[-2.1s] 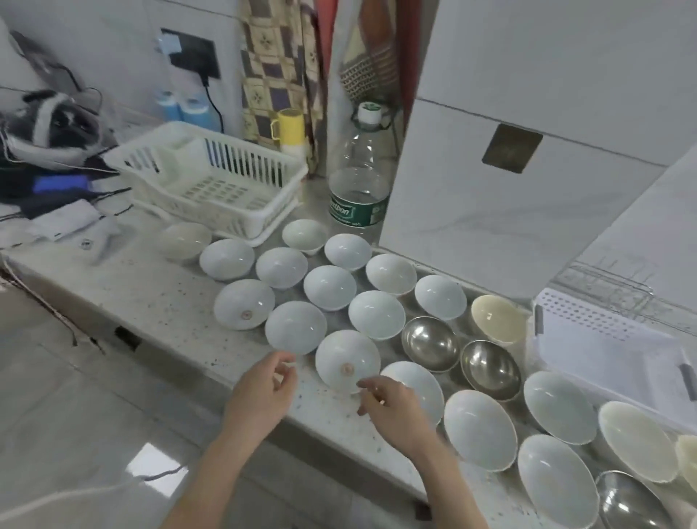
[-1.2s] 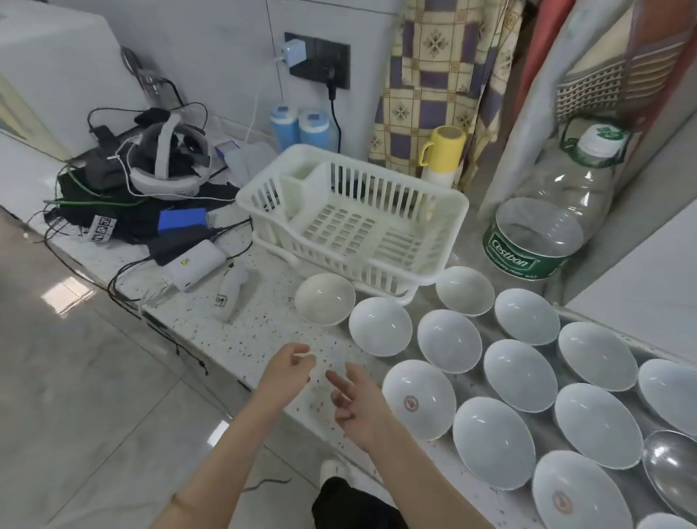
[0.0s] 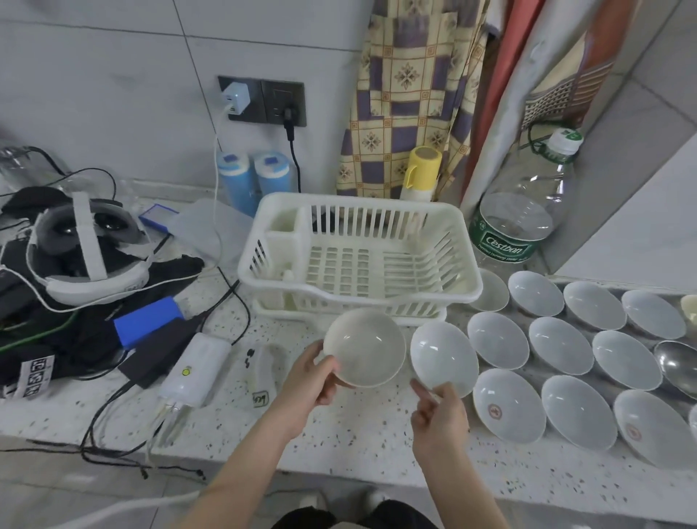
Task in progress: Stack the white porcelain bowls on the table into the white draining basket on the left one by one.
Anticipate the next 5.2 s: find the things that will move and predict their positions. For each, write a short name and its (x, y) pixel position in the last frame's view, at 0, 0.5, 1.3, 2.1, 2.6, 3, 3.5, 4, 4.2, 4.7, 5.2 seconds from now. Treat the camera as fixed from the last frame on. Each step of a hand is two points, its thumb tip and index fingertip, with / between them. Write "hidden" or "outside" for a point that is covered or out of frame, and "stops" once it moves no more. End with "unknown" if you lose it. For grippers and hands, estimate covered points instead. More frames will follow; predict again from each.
cream porcelain bowl: (365, 347) (333, 256) (298, 206) (308, 198) (312, 199) (308, 199) (318, 214) (333, 230) (336, 234) (336, 243) (335, 247)
white porcelain bowl: (443, 358) (444, 268) (371, 232) (332, 246) (331, 248) (332, 248) (334, 252) (332, 264) stops
left hand: (336, 370)/(341, 343) (309, 281)/(315, 261) (284, 219)/(287, 211) (292, 206)/(297, 205) (295, 206)/(299, 202) (292, 208)/(293, 200) (299, 216)/(304, 212) (312, 228)/(316, 223) (318, 230)/(316, 218) (317, 237)/(309, 222) (323, 246)/(311, 230)
right hand: (429, 394)/(428, 385) (442, 312)/(444, 307) (387, 241)/(395, 232) (349, 261)/(354, 249) (346, 263)/(355, 250) (346, 263)/(357, 252) (351, 260)/(354, 244) (354, 231)/(346, 237) (355, 244)/(351, 238) (359, 244)/(350, 243) (360, 246)/(350, 251)

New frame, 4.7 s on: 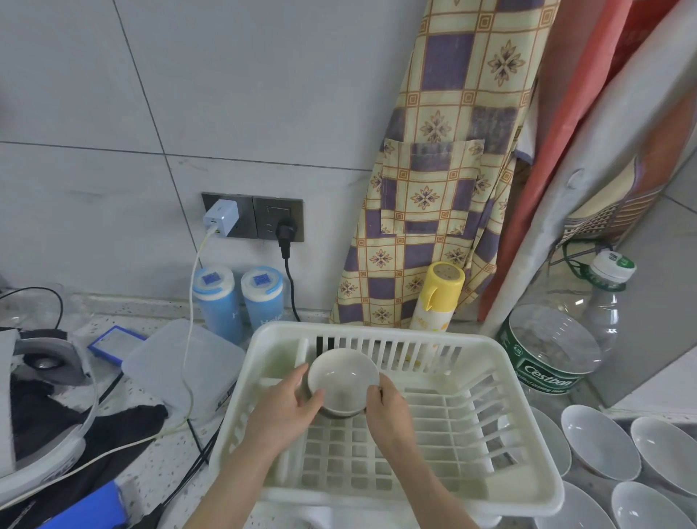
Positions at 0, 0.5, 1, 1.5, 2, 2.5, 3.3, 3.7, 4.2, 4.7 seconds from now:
white bowl with red emblem: hidden hidden hidden hidden outside outside outside outside outside (322, 418)
white porcelain bowl: hidden hidden hidden hidden outside outside outside outside outside (467, 421)
left hand: (321, 385)/(308, 358) (329, 397)/(311, 367) (330, 405)/(311, 378) (326, 387)/(318, 382) (420, 526)/outside outside outside outside outside (294, 454)/(296, 412)
right hand: (373, 388)/(362, 385) (375, 389)/(363, 398) (372, 389)/(362, 393) (377, 403)/(396, 377) (460, 517)/(455, 478) outside outside outside outside (489, 468)/(476, 447)

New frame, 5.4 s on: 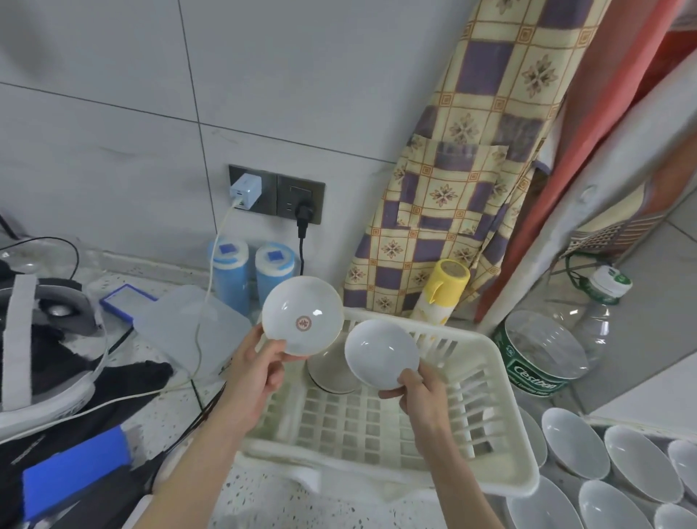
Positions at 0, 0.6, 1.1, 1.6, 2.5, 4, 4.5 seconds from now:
white bowl with red emblem: (303, 315) (301, 320) (308, 327) (315, 336) (348, 354) stops
white porcelain bowl: (381, 353) (351, 351) (350, 361) (351, 366) hidden (343, 387) (343, 387)
left hand: (286, 343)/(285, 322) (284, 343)/(287, 324) (289, 348)/(286, 323) (295, 354)/(293, 330) (324, 366)/(326, 348) (337, 375)/(320, 335) (341, 380)/(318, 335)
right hand: (401, 375)/(393, 361) (368, 369)/(357, 362) (372, 375)/(356, 367) (367, 373)/(354, 361) (375, 367)/(364, 365) (367, 363)/(367, 350) (371, 366)/(358, 389)

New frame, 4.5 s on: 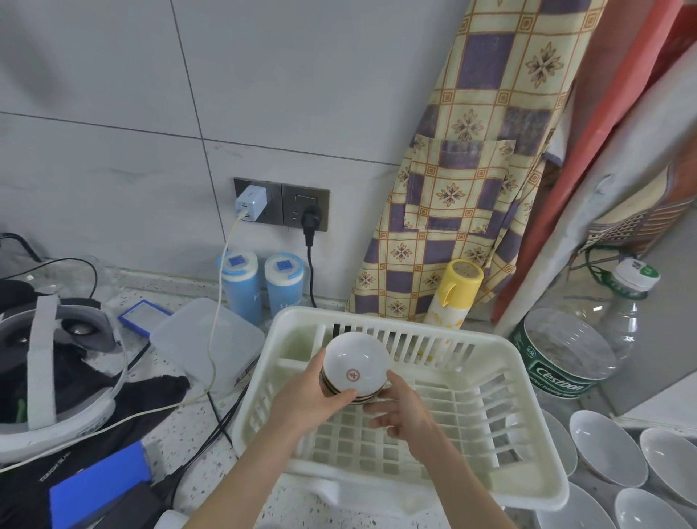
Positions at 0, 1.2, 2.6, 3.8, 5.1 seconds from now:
white bowl with red emblem: (356, 363) (375, 379) stops
white porcelain bowl: (576, 509) (576, 509) (569, 527) (469, 463) (344, 335)
white porcelain bowl: (650, 510) (650, 510) outside (654, 452) (431, 384)
left hand: (355, 388)/(330, 343) (386, 398)/(388, 391) outside (439, 502)/(446, 466) (341, 362)/(335, 346)
right hand: (386, 373)/(373, 397) (520, 451)/(487, 434) outside (635, 480)/(625, 475) (447, 414)/(446, 388)

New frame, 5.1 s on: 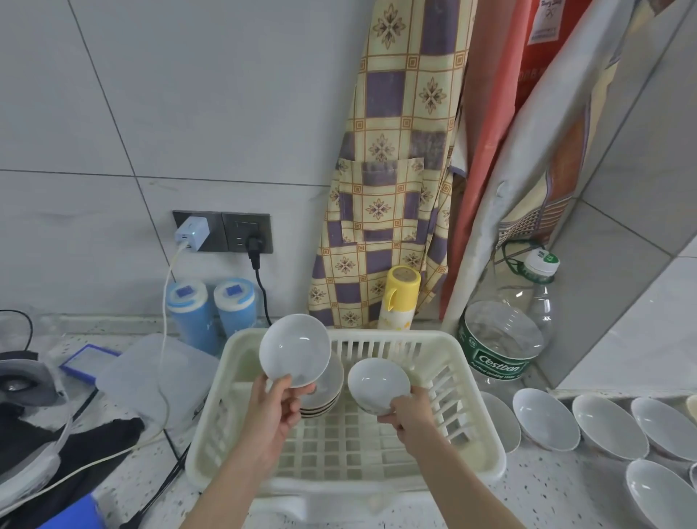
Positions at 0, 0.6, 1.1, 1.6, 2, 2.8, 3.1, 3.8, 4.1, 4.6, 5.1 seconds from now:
white porcelain bowl: (295, 350) (303, 356) (304, 358) (311, 360) (347, 363) (385, 360) (381, 369) (375, 385) stops
white porcelain bowl: (379, 385) (378, 388) (373, 389) (373, 388) (370, 408) stops
left hand: (293, 377)/(287, 362) (298, 382)/(296, 367) (299, 383)/(298, 369) (302, 384)/(301, 369) (325, 375)/(326, 362) (342, 389)/(349, 405) (361, 416)/(360, 427) (370, 425)/(350, 381) (374, 429)/(359, 378) (363, 425)/(359, 394) (501, 482)/(513, 506)
right hand: (401, 412)/(401, 387) (398, 416)/(397, 390) (392, 419)/(385, 384) (396, 410)/(400, 392) (400, 367)/(391, 362) (404, 383)/(404, 368) (402, 389)/(404, 377) (398, 404)/(402, 389) (398, 407)/(390, 408) (396, 397)/(392, 411) (519, 400)/(505, 377)

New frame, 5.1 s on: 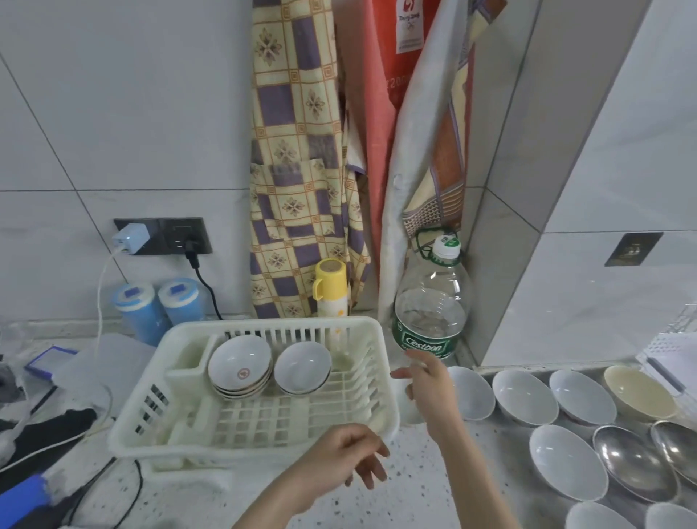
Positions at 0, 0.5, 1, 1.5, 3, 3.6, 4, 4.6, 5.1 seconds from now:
greenish-white porcelain bowl: (406, 401) (406, 401) (416, 396) (414, 398) (258, 376) (225, 343) (223, 337) (227, 341) (233, 343)
white porcelain bowl: (472, 394) (472, 394) (466, 392) (469, 399) (365, 358) (322, 345) (311, 358) (313, 365) (309, 363)
left hand: (376, 438)/(385, 458) (434, 440)/(436, 448) (416, 422)/(415, 421) (408, 427)/(407, 419) (239, 398)/(245, 392) (213, 377)/(222, 369) (216, 368)/(226, 360) (219, 371)/(227, 365) (222, 371)/(229, 365)
right hand: (415, 371)/(406, 351) (482, 424)/(477, 425) (474, 412)/(473, 415) (483, 423)/(475, 423) (380, 381)/(373, 386) (330, 361)/(343, 348) (327, 365)/(330, 353) (328, 370)/(331, 363) (326, 372)/(330, 350)

